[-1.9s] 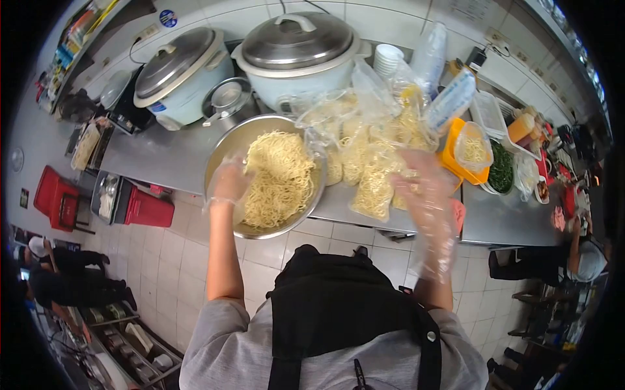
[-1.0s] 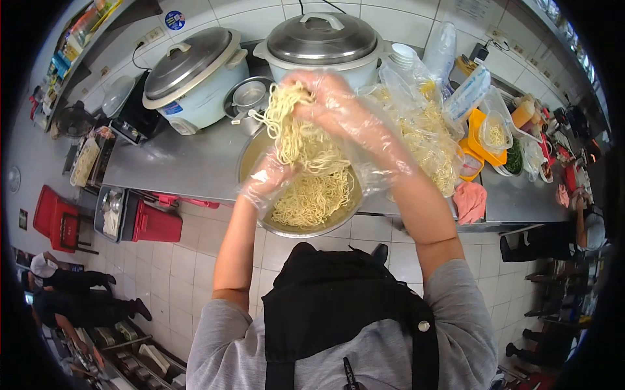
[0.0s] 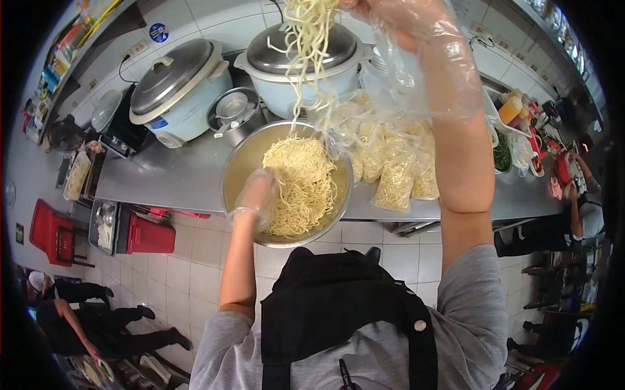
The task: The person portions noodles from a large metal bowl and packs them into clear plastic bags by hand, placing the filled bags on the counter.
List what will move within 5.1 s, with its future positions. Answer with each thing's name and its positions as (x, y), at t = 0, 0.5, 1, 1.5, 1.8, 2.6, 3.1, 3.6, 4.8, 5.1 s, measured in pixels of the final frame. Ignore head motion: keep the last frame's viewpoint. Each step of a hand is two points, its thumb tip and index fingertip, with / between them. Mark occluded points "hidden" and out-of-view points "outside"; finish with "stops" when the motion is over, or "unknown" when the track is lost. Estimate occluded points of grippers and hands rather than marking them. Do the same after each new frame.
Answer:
handful of yellow noodles: (311, 34) (491, 55) (543, 78) (487, 110) hidden hidden hidden hidden hidden hidden
left hand: (275, 184)/(273, 161) (292, 159)/(290, 140) (480, 131)/(484, 120) (480, 110)/(485, 106) (481, 112)/(487, 106) (482, 112)/(487, 104) (471, 112)/(479, 99) (463, 121)/(472, 114) (238, 181)/(238, 170) (239, 181)/(237, 164)
right hand: outside outside (561, 58)/(554, 50) (488, 105)/(481, 103) (486, 113)/(488, 107) (512, 98)/(506, 94) (493, 132)/(493, 123) (493, 135)/(495, 119) (264, 197)/(260, 190) (235, 156)/(231, 150)

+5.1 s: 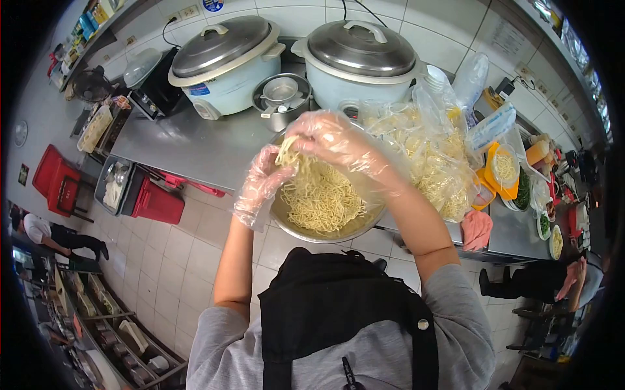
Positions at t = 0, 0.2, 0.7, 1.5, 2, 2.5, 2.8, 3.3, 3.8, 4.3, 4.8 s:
clear plastic noodle bag: (504, 167) (504, 167) (504, 167) (504, 167) (507, 170) (515, 169) (512, 168) (517, 170) (520, 168) (415, 171) hidden
handful of yellow noodles: (290, 153) (317, 107) (369, 74) (544, 124) (535, 142) hidden hidden hidden hidden hidden hidden
left hand: (290, 166)/(289, 148) (300, 181)/(300, 165) (330, 160)/(335, 150) (362, 172)/(362, 145) (503, 154)/(508, 151) (516, 151)/(524, 151) (509, 149)/(517, 146) (511, 158)/(523, 152) (529, 135)/(540, 138) (401, 156)/(414, 144) (263, 195)/(266, 187)
right hand: (299, 140)/(294, 132) (325, 89)/(320, 87) (379, 49)/(365, 46) (564, 106)/(558, 104) (543, 138)/(543, 131) (511, 160)/(511, 157) (521, 162)/(518, 157) (532, 172)/(533, 168) (535, 175)/(535, 168) (423, 177)/(424, 173) (413, 190)/(414, 172)

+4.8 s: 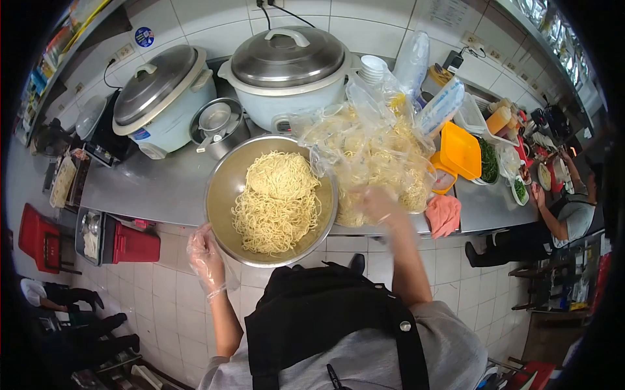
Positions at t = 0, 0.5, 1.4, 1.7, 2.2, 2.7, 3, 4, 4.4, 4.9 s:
clear plastic noodle bag: hidden (356, 102) (224, 213) (208, 214) (192, 207) (193, 202) (201, 206) (247, 199) (233, 187) (231, 154)
handful of yellow noodles: hidden hidden hidden hidden (234, 187) (238, 191) (246, 195) (263, 203) (244, 190) (249, 167)
left hand: (207, 233)/(209, 225) (258, 227)/(247, 208) (219, 239)/(216, 226) (199, 230)/(196, 218) (201, 221)/(185, 209) (203, 218)/(184, 203) (209, 219)/(191, 202) (260, 220)/(249, 184) (237, 200)/(215, 166) (225, 162)/(206, 127)
right hand: (359, 195)/(357, 175) (352, 132)/(352, 125) (244, 205)/(239, 187) (268, 237)/(247, 219) (231, 188)/(224, 166) (238, 181)/(231, 157) (297, 227)/(283, 209) (263, 198)/(259, 194) (258, 191)/(257, 169) (267, 198)/(258, 178)

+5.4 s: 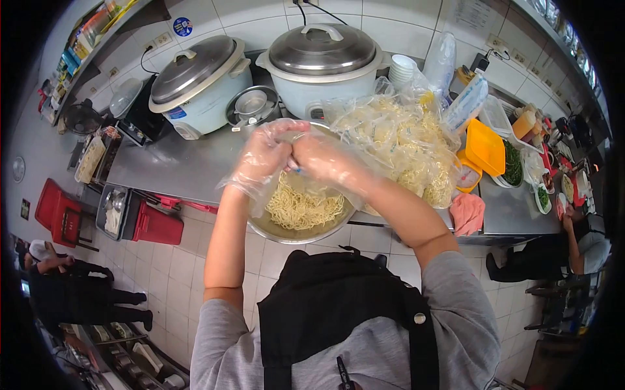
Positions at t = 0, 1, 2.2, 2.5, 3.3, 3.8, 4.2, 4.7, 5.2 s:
clear plastic noodle bag: (293, 166) (423, 109) (497, 145) (493, 147) (499, 145) (494, 144) (494, 144) (494, 144) (488, 144)
left hand: (288, 149)/(305, 124) (429, 87)/(439, 65) (497, 132)/(503, 120) (496, 139)/(501, 126) (476, 141)/(478, 110) (287, 162)/(282, 149) (295, 194)/(290, 174) (311, 195)/(310, 192) (314, 193)/(314, 186)
right hand: (300, 163)/(297, 164) (447, 104)/(448, 103) (513, 131)/(513, 127) (505, 138)/(504, 132) (510, 133)/(509, 126) (322, 202)/(320, 201) (320, 190)/(318, 186) (445, 121)/(437, 116) (500, 139)/(498, 133)

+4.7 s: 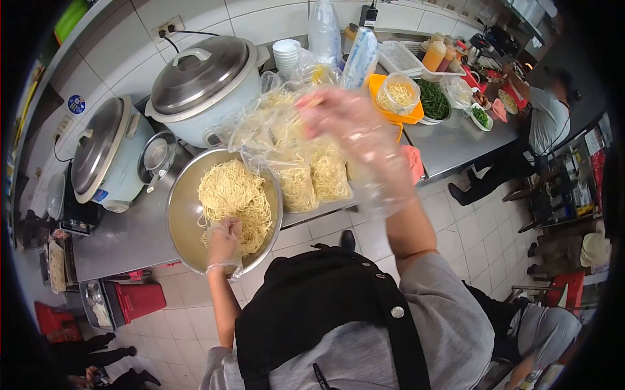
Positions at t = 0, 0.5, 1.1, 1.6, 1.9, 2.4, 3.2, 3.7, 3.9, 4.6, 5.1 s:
clear plastic noodle bag: (398, 94) (394, 94) (396, 94) (396, 94) (396, 94) (396, 94) (396, 94) (397, 95) (397, 94) (358, 86) (160, 239)
small pinch of noodles: hidden hidden hidden hidden hidden (207, 182) (397, 71) hidden hidden hidden hidden
left hand: (236, 222)/(235, 218) (238, 219)/(235, 212) (233, 218)/(229, 210) (231, 239)/(226, 235) (225, 233)/(217, 222) (219, 211)/(221, 207) (220, 236)/(206, 213) (217, 235)/(207, 213) unknown
right hand: (308, 110)/(300, 108) (406, 85)/(402, 79) (384, 155)/(384, 156) (278, 193)/(271, 190) (243, 217)/(239, 220) (209, 184)/(200, 179) (399, 69)/(391, 65) (412, 82)/(405, 75) (412, 78)/(411, 73) (366, 56)/(355, 48) (153, 216)/(138, 203)

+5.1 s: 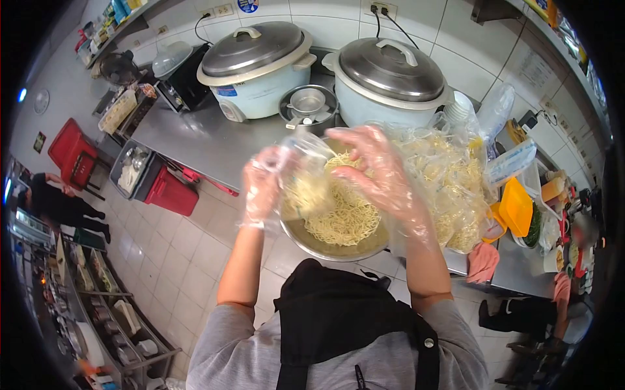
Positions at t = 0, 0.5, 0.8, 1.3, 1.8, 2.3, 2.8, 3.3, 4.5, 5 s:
clear plastic noodle bag: (305, 183) (281, 147) (285, 142) stops
empty clear plastic bag: hidden hidden hidden hidden hidden hidden hidden hidden (535, 151) (547, 139)
left hand: (292, 153)/(293, 156) (283, 132)/(282, 126) (281, 138)/(283, 120) (277, 147)/(286, 139) (277, 130)/(272, 122) (274, 172)/(265, 156) (266, 194)/(263, 181) (267, 195)/(267, 183) (265, 202)/(268, 189) (286, 191)/(286, 178)
right hand: (345, 167)/(338, 142) (431, 218)/(433, 208) (402, 213)/(400, 205) (419, 212)/(416, 204) (428, 217)/(425, 211) (525, 160)/(536, 145) (537, 159)/(537, 156) (532, 169)/(533, 145) (541, 145)/(540, 139) (565, 138)/(565, 133)

